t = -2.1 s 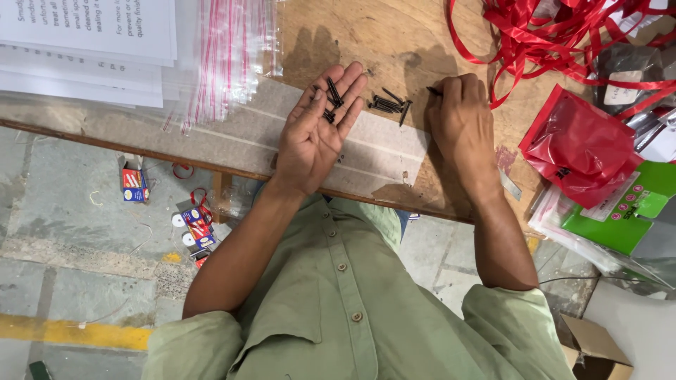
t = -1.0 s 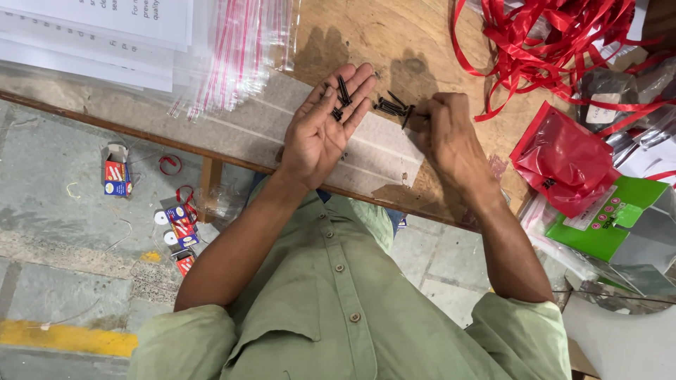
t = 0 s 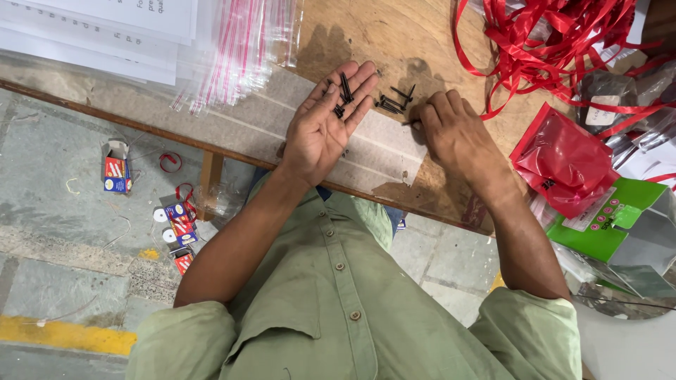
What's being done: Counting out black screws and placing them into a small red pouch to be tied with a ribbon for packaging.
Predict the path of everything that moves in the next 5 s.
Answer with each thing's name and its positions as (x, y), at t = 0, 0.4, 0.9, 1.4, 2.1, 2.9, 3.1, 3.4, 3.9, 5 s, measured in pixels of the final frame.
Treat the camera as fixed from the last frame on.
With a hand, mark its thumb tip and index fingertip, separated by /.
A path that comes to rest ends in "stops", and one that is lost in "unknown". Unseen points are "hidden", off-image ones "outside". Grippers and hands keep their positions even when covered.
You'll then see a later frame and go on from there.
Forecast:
bunch of black screws: (343, 95) (353, 115) (353, 117) stops
left hand: (332, 86)/(355, 64) (339, 96)/(374, 79) (336, 97)/(374, 85) (332, 98)/(371, 85) (332, 99)/(372, 88) (319, 99)/(356, 83) (320, 98)/(357, 82) (321, 96)/(359, 82) (327, 97)/(361, 84) (335, 96)/(349, 76)
right hand: (428, 131)/(415, 110) (419, 116)/(418, 121) (417, 140)/(417, 125) (421, 134)/(425, 123) (425, 127)/(430, 116) (424, 103)/(420, 88) (431, 97)/(433, 82) (431, 100)/(428, 93) (377, 121)/(377, 90) (395, 114)/(404, 101)

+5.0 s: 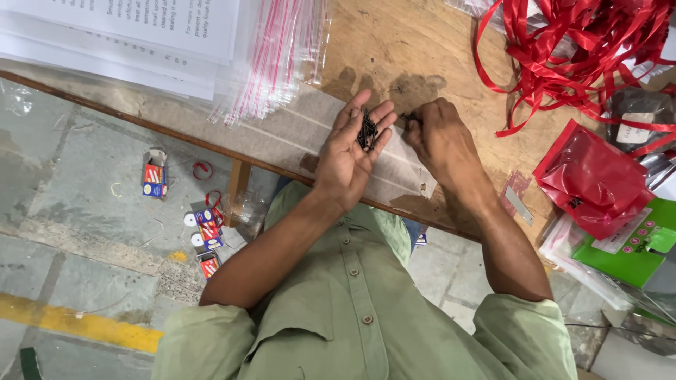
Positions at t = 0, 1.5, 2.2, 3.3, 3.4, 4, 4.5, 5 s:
bunch of black screws: (367, 133) (421, 188) (413, 185) (432, 187) (431, 185) (431, 173) (416, 150) (417, 151)
small red hardware pouch: (591, 177) (543, 193) (573, 91) (391, 81) (394, 82) (403, 96) (413, 105) (414, 109)
left hand: (355, 112)/(368, 93) (579, 175)/(610, 193) (593, 65)/(616, 64) (403, 140)/(402, 119) (408, 138)/(404, 118) (410, 128)/(412, 121) (425, 144)/(423, 132) (426, 141)/(428, 131)
right hand: (413, 129)/(422, 117) (442, 164)/(434, 152) (435, 162)/(416, 156) (461, 173)/(439, 157) (459, 171)/(437, 155) (460, 158)/(437, 143) (434, 135)/(424, 131) (435, 135)/(424, 126)

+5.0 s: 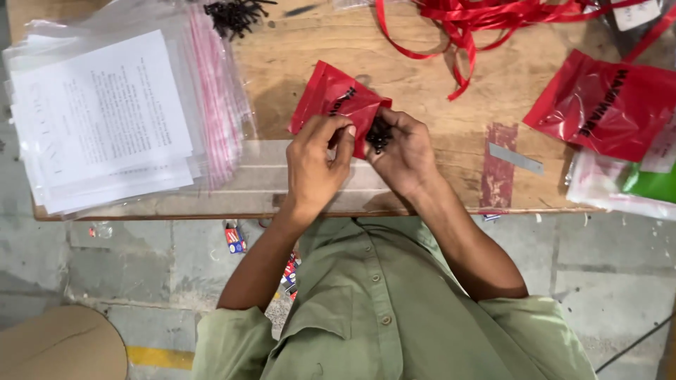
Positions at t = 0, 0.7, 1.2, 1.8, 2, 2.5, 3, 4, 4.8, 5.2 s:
bunch of black screws: (378, 134) (376, 128) (366, 121) hidden hidden hidden hidden hidden hidden hidden
small red hardware pouch: (338, 106) (332, 102) (333, 104) (343, 106) (343, 116) (357, 103) (358, 136) (347, 111) (358, 142) (355, 119)
left hand: (352, 130)/(348, 121) (356, 139)/(349, 129) (352, 137)/(348, 128) (327, 126)/(322, 119) (343, 155)/(295, 103) (361, 130)/(338, 93) (354, 159)/(331, 112) (345, 139)/(328, 121) (352, 150)/(340, 109) (345, 138)/(344, 123)
right hand: (387, 111)/(373, 108) (385, 105)/(364, 102) (403, 86)/(362, 89) (373, 122)/(373, 86) (358, 94)/(349, 80) (370, 85)/(356, 59) (378, 147)/(357, 109) (347, 143)/(350, 102) (388, 152)/(347, 106) (372, 130)/(366, 113)

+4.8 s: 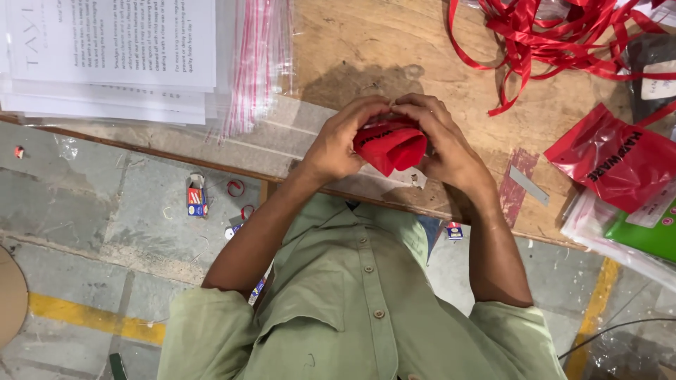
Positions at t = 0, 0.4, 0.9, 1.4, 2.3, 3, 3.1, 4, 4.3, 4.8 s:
small red hardware pouch: (391, 145) (396, 122) (389, 124) (399, 129) (412, 132) (416, 121) (418, 120) (416, 98) (424, 97) (420, 106)
left hand: (380, 150)/(386, 106) (381, 137)/(385, 122) (377, 126)/(362, 94) (380, 124)/(385, 106) (386, 124)/(397, 113) (410, 154)/(386, 60) (411, 144)/(394, 63) (380, 91)/(400, 92) (383, 97)/(389, 111) (402, 131)/(401, 109)
right hand: (412, 163)/(397, 107) (405, 137)/(407, 119) (398, 166)/(444, 101) (443, 145)/(436, 129) (448, 147)/(440, 124) (440, 125)/(457, 123) (446, 125)/(465, 120) (459, 108)/(455, 103) (469, 97)/(464, 92) (421, 130)/(424, 112)

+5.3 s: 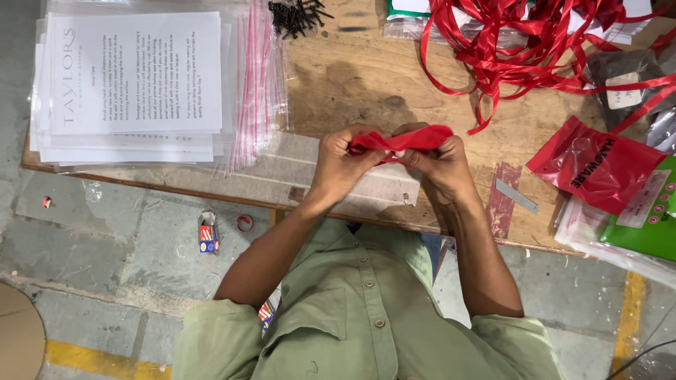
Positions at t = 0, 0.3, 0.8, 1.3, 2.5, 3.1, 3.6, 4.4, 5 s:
small red hardware pouch: (399, 141) (390, 139) (390, 145) (388, 147) (392, 149) (388, 153) (392, 154) (401, 152) (397, 156)
left hand: (387, 152)/(385, 140) (377, 140)/(379, 132) (360, 141)/(373, 136) (353, 142)/(366, 139) (365, 143)/(374, 137) (373, 136)/(370, 129) (370, 149)/(377, 142) (388, 158)/(395, 146) (395, 170)/(396, 146)
right hand: (403, 154)/(401, 140) (412, 137)/(407, 129) (430, 133)/(421, 133) (419, 140)/(424, 122) (421, 149)/(420, 141) (416, 145)/(420, 142) (411, 155)/(409, 144) (408, 151)/(414, 138) (404, 157)/(405, 144)

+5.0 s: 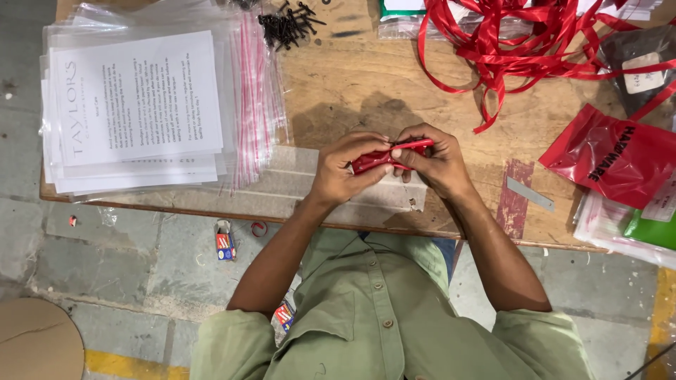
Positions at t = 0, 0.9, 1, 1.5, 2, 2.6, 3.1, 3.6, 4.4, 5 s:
small red hardware pouch: (390, 155) (387, 150) (388, 151) (384, 148) (383, 146) (380, 149) (190, 191) (229, 210) (387, 188) (343, 192)
length of red ribbon: hidden hidden hidden hidden hidden hidden hidden (295, 190) (424, 172) (404, 143)
left hand: (388, 170)/(387, 146) (379, 160)/(376, 139) (378, 156)/(377, 143) (376, 156)/(374, 143) (372, 158)/(372, 141) (379, 156)/(377, 143) (171, 210)/(164, 202) (211, 217)/(207, 207) (369, 184)/(379, 177) (321, 184)/(324, 164)
right hand: (399, 155)/(398, 141) (397, 151)/(394, 140) (396, 153)/(393, 142) (392, 156)/(394, 123) (392, 154)/(390, 137) (388, 155)/(381, 141) (349, 240)/(337, 224) (289, 207)/(293, 199) (456, 177)/(450, 169) (481, 122)/(481, 120)

